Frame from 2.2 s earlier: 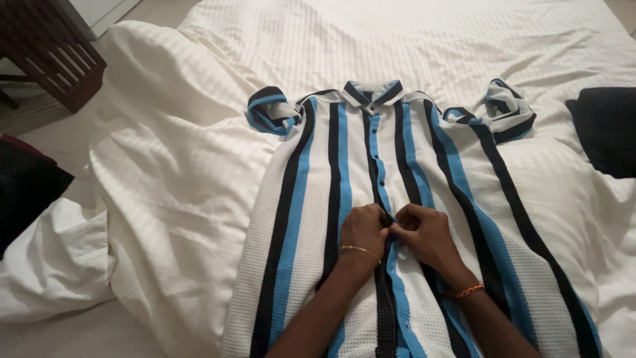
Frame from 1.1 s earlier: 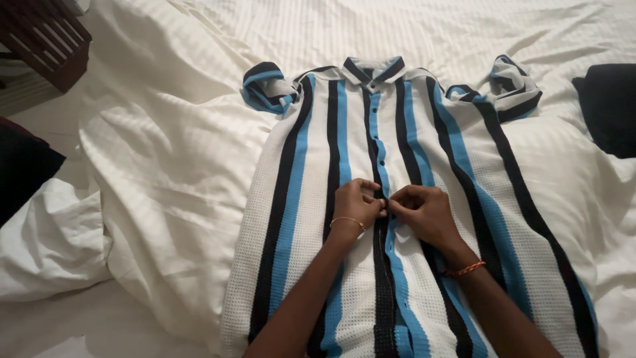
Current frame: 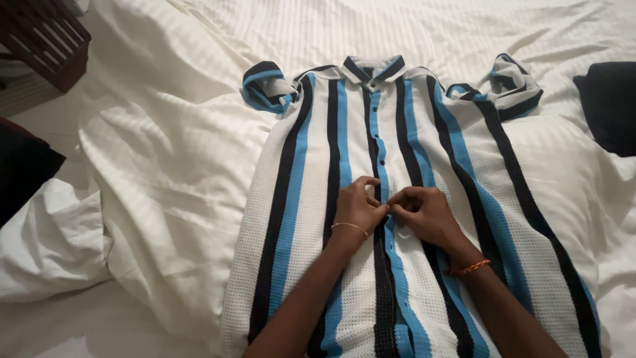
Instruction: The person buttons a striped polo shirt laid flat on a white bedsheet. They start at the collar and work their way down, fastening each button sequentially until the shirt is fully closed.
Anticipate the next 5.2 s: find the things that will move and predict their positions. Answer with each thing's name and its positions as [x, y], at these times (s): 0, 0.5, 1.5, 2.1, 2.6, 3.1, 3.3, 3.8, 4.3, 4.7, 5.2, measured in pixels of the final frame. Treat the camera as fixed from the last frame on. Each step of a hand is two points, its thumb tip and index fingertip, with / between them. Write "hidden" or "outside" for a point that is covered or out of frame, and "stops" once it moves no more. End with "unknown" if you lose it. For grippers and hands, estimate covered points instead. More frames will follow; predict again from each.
white, blue and black striped shirt: [396, 199] [396, 199] [396, 200] [396, 199] [396, 200] [397, 200] [395, 200] [394, 200] [394, 201] [394, 188] [394, 185]
left hand: [387, 206]/[378, 181] [385, 208]/[375, 182] [381, 206]/[359, 163] [385, 205]/[361, 168] [386, 203]/[362, 171] [385, 203]/[362, 172] [384, 202]/[361, 173] [382, 206]/[361, 175] [380, 208]/[366, 177] [383, 232]/[370, 182] [387, 232]/[379, 235]
right hand: [393, 207]/[390, 203] [393, 209]/[389, 205] [390, 208]/[390, 206] [390, 210]/[391, 207] [391, 209]/[392, 206] [392, 205]/[393, 204] [388, 211]/[390, 206] [383, 212]/[395, 204] [382, 210]/[391, 206] [382, 240]/[388, 200] [383, 249]/[408, 246]

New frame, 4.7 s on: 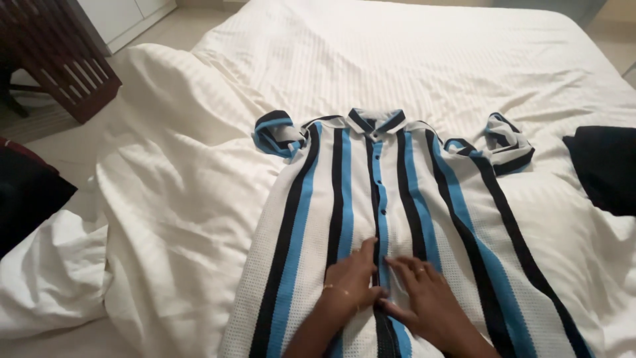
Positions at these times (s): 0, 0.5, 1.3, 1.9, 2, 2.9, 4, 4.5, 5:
left hand: [383, 293]/[370, 240] [386, 294]/[379, 296] [387, 310]/[388, 302] [385, 314]/[377, 310] [384, 315]/[376, 313] [388, 300]/[380, 302] [388, 295]/[384, 305] [384, 297]/[383, 310] [388, 283]/[383, 306]
right hand: [382, 302]/[387, 260] [382, 313]/[407, 310] [386, 314]/[405, 311] [397, 313]/[404, 315] [400, 312]/[405, 314] [404, 292]/[402, 296] [399, 297]/[398, 301] [398, 302]/[398, 305] [396, 303]/[394, 298]

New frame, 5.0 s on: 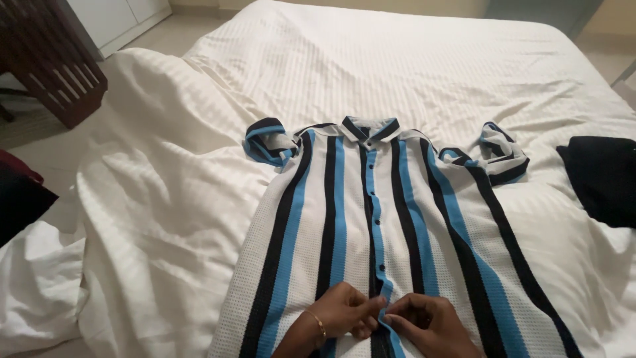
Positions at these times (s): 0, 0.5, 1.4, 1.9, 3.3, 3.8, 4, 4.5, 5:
left hand: [382, 298]/[377, 322] [385, 330]/[379, 326] [374, 331]/[368, 328] [375, 322]/[369, 321] outside outside outside outside outside
right hand: [390, 320]/[388, 315] [388, 323]/[386, 318] [383, 341]/[385, 331] [382, 337]/[386, 323] outside outside outside outside outside

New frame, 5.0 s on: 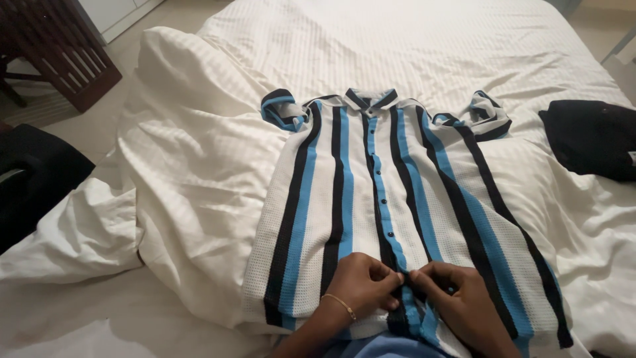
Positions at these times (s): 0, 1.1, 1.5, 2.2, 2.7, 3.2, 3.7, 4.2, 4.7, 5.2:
white, blue and black striped shirt: [394, 200] [396, 202] [395, 202] [386, 196] [387, 171] [379, 166] [379, 184] [384, 200] [388, 173] [380, 165]
left hand: [401, 277]/[396, 284] [402, 279]/[397, 279] [398, 282]/[395, 280] [385, 263]/[384, 270] [387, 204]/[387, 219] [388, 195]/[387, 208] [346, 149]/[335, 123] [326, 128]/[315, 119] [340, 105]/[338, 108] [345, 157]/[327, 136]
right hand: [414, 273]/[414, 284] [407, 286]/[407, 281] [403, 289]/[405, 281] [386, 288]/[396, 270] [395, 228]/[404, 227] [395, 227]/[405, 226] [379, 150]/[384, 119] [401, 134]/[417, 126] [425, 110]/[436, 103] [370, 165]/[376, 152]

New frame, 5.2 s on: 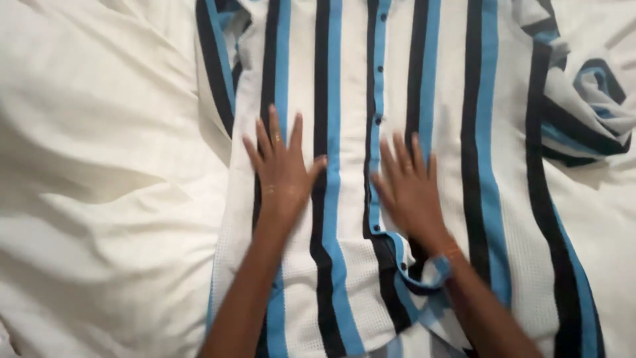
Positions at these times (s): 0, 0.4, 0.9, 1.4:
white, blue and black striped shirt: [392, 164] [392, 166] [395, 177] [393, 175]
left hand: [332, 163]/[299, 115] [401, 353]/[394, 290] [399, 344]/[427, 326] [408, 348]/[424, 331]
right hand: [376, 180]/[387, 144] [431, 281]/[415, 260] [440, 357]/[430, 328] outside/[445, 344]

